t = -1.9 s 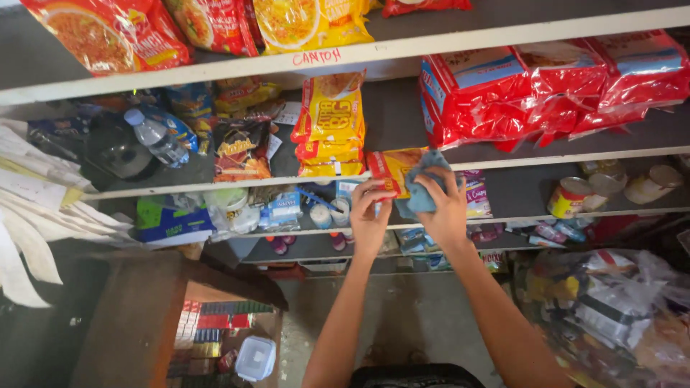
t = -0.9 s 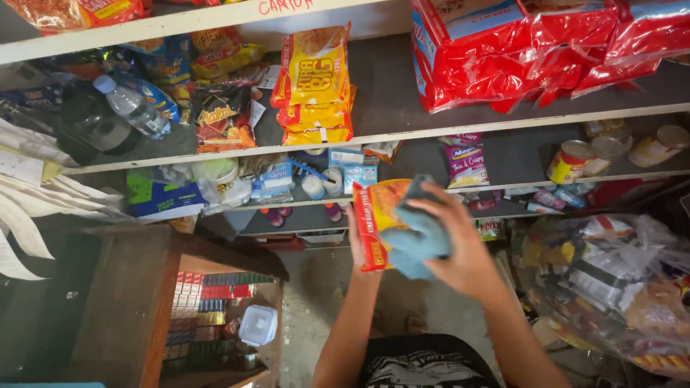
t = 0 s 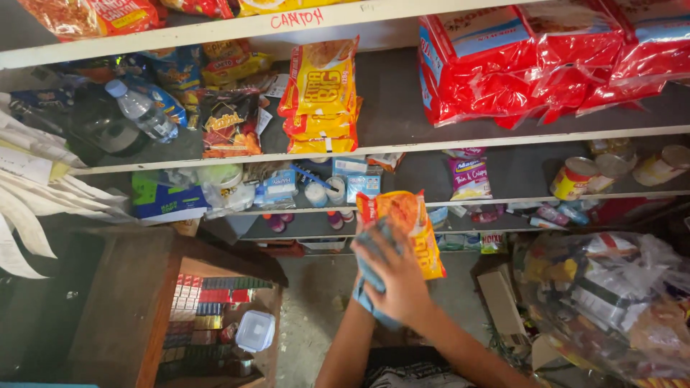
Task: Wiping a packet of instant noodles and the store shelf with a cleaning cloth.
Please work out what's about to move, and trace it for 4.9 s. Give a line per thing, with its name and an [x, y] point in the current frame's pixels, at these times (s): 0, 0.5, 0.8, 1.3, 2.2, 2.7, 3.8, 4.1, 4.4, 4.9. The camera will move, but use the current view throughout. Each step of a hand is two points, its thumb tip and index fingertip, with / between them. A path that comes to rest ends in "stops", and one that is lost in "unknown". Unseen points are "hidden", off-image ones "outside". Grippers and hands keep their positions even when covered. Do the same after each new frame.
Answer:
yellow and red instant noodle packet: [401, 235] [391, 235] [401, 241] [391, 231] [378, 206] [380, 217] [386, 222] [376, 218] [383, 226] [378, 235]
blue cleaning cloth: [375, 269] [404, 261] [371, 276] [404, 258] [379, 293] [388, 249] [386, 250] [405, 261] [427, 249] [395, 260]
left hand: [361, 222]/[388, 212] [366, 221]/[396, 208] [363, 235]/[379, 213] [378, 215]/[404, 209] [335, 194]/[369, 177] [333, 203]/[371, 181] [345, 203]/[378, 192] [332, 198]/[369, 183] [354, 213]/[375, 194] [376, 237]/[377, 204]
right hand: [366, 277]/[356, 241] [398, 245]/[394, 210] [371, 296]/[352, 266] [409, 226]/[413, 188] [382, 282]/[360, 261] [382, 266]/[371, 249] [384, 245]/[367, 225] [406, 245]/[392, 227] [427, 213]/[423, 194] [387, 222]/[376, 208]

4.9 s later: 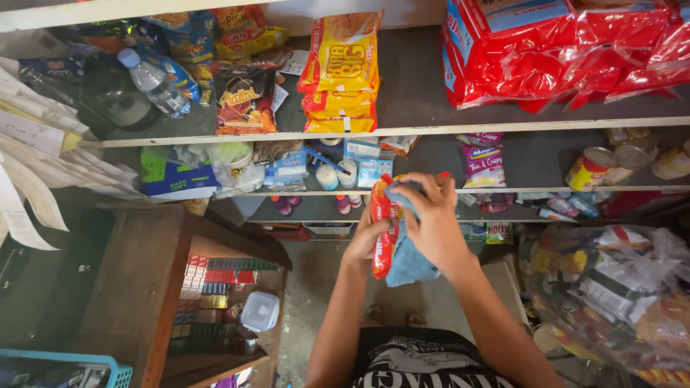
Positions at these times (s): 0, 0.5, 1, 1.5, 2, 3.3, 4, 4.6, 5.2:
yellow and red instant noodle packet: [390, 221] [391, 221] [393, 225] [397, 228] [399, 220] [395, 184] [400, 200] [399, 208] [397, 198]
blue cleaning cloth: [411, 246] [403, 246] [410, 235] [417, 246] [412, 250] [406, 254] [411, 243] [426, 238] [419, 254]
left hand: [389, 223]/[390, 190] [389, 218]/[395, 185] [395, 226]/[397, 194] [395, 224]/[403, 181] [381, 207]/[389, 186] [360, 168]/[378, 156] [376, 178]/[393, 173] [377, 184]/[396, 180] [368, 176]/[384, 169]
right hand: [404, 207]/[395, 192] [399, 210]/[389, 190] [408, 188]/[405, 176] [414, 204]/[412, 189] [409, 216]/[401, 199] [417, 243]/[403, 223] [413, 212]/[406, 196] [426, 197]/[423, 181] [425, 229]/[411, 213]

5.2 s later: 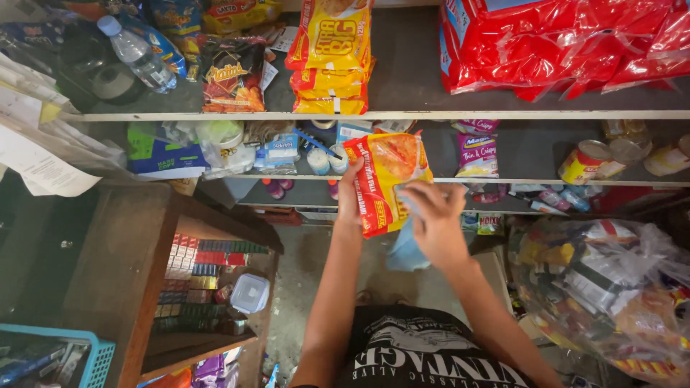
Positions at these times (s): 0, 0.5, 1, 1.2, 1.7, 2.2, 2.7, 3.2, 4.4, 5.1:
yellow and red instant noodle packet: [389, 182] [393, 180] [382, 180] [389, 177] [381, 177] [389, 192] [386, 207] [391, 204] stops
blue cleaning cloth: [409, 237] [389, 250] [424, 222] [399, 235] [409, 241] [422, 214] [404, 225] [399, 236] [422, 226] [420, 230]
left hand: [361, 159]/[377, 153] [365, 156]/[379, 153] [350, 158]/[363, 153] [354, 156]/[370, 147] [347, 157]/[363, 149] [364, 169]/[383, 163] [382, 204]/[388, 174] [381, 201]/[383, 171] [380, 208]/[385, 179] [378, 208]/[388, 176]
right hand: [415, 212]/[402, 196] [384, 234]/[365, 215] [432, 207]/[425, 192] [409, 221]/[391, 201] [416, 231]/[400, 216] [421, 181]/[427, 163] [401, 174]/[396, 163] [393, 191]/[387, 179] [428, 180]/[420, 158] [431, 192]/[403, 165]

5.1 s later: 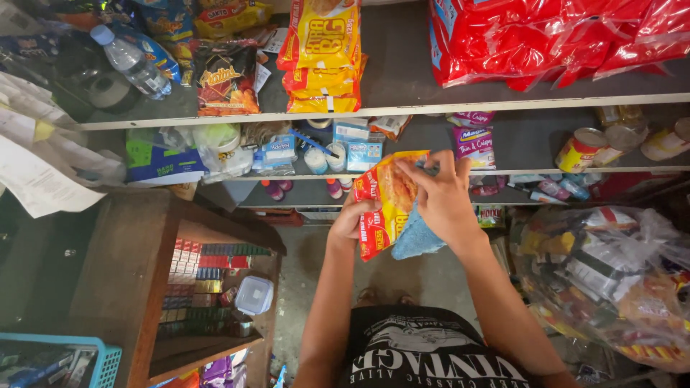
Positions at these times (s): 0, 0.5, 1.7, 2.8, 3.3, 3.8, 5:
yellow and red instant noodle packet: [391, 203] [390, 203] [388, 206] [377, 177] [383, 170] [370, 174] [379, 184]
blue cleaning cloth: [417, 226] [415, 228] [402, 220] [384, 234] [414, 221] [411, 207] [410, 207]
left hand: [376, 205]/[385, 173] [375, 205]/[384, 174] [380, 204]/[382, 171] [355, 173]/[368, 157] [357, 157]/[377, 150] [342, 162]/[354, 149] [346, 161]/[377, 152]
right hand: [427, 188]/[398, 162] [424, 195]/[390, 166] [402, 170]/[399, 161] [384, 208]/[371, 188] [363, 215]/[353, 195] [418, 181]/[411, 165] [405, 150]/[406, 137]

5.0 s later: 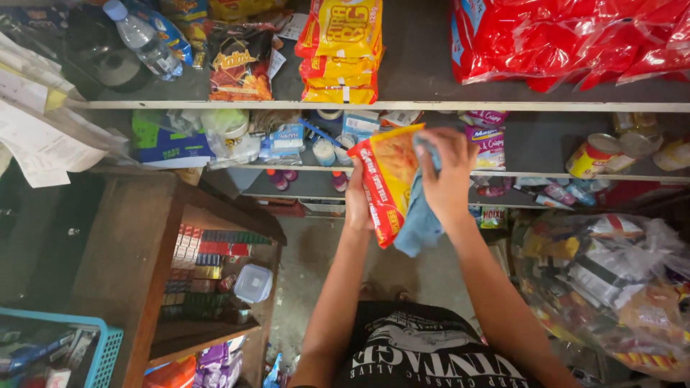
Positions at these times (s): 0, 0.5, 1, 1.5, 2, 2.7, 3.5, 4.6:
yellow and red instant noodle packet: [390, 182] [397, 170] [391, 174] [427, 178] [410, 191] [420, 181] [413, 181] [391, 194]
blue cleaning cloth: [422, 207] [414, 203] [404, 220] [433, 236] [462, 228] [409, 207] stops
left hand: [358, 157]/[389, 150] [351, 160]/[383, 162] [358, 154]/[379, 131] [401, 170]/[395, 138] [386, 189]/[392, 170] [376, 183]/[397, 165] [397, 190]/[394, 152] [388, 213]/[391, 163]
right hand: [419, 149]/[422, 135] [363, 219]/[360, 185] [379, 188]/[418, 145] [430, 184]/[437, 162] [436, 191]/[453, 155] [365, 226]/[364, 191] [390, 211]/[384, 185] [414, 177]/[409, 154]

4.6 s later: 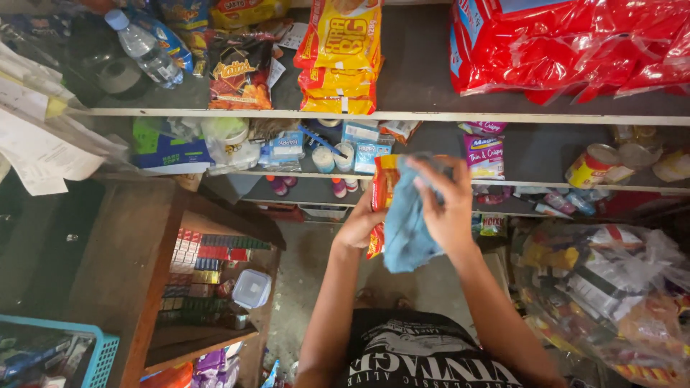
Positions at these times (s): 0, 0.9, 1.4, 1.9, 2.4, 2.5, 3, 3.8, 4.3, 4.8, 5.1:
yellow and red instant noodle packet: [394, 200] [411, 192] [432, 199] [427, 199] [400, 187] [401, 187] [411, 200] [387, 192] [396, 201] [401, 202] [390, 205]
blue cleaning cloth: [410, 218] [424, 229] [443, 240] [446, 230] [435, 242] [434, 237] [426, 223] [433, 232] [431, 214] [406, 231] [409, 219]
left hand: [390, 220]/[393, 169] [387, 185]/[390, 168] [387, 186]/[436, 175] [393, 182]/[426, 168] [363, 175]/[393, 160] [363, 175]/[395, 160] [380, 184]/[412, 171] [352, 174]/[381, 156] [370, 180]/[397, 170] [376, 183]/[402, 174] [379, 187]/[399, 177]
right hand: [416, 184]/[412, 162] [428, 221]/[416, 201] [446, 225]/[440, 208] [449, 199]/[452, 173] [419, 245]/[401, 227] [419, 244]/[404, 224] [422, 194]/[411, 168] [425, 232]/[411, 210] [431, 180]/[424, 156] [406, 210]/[392, 185] [403, 183]/[395, 160]

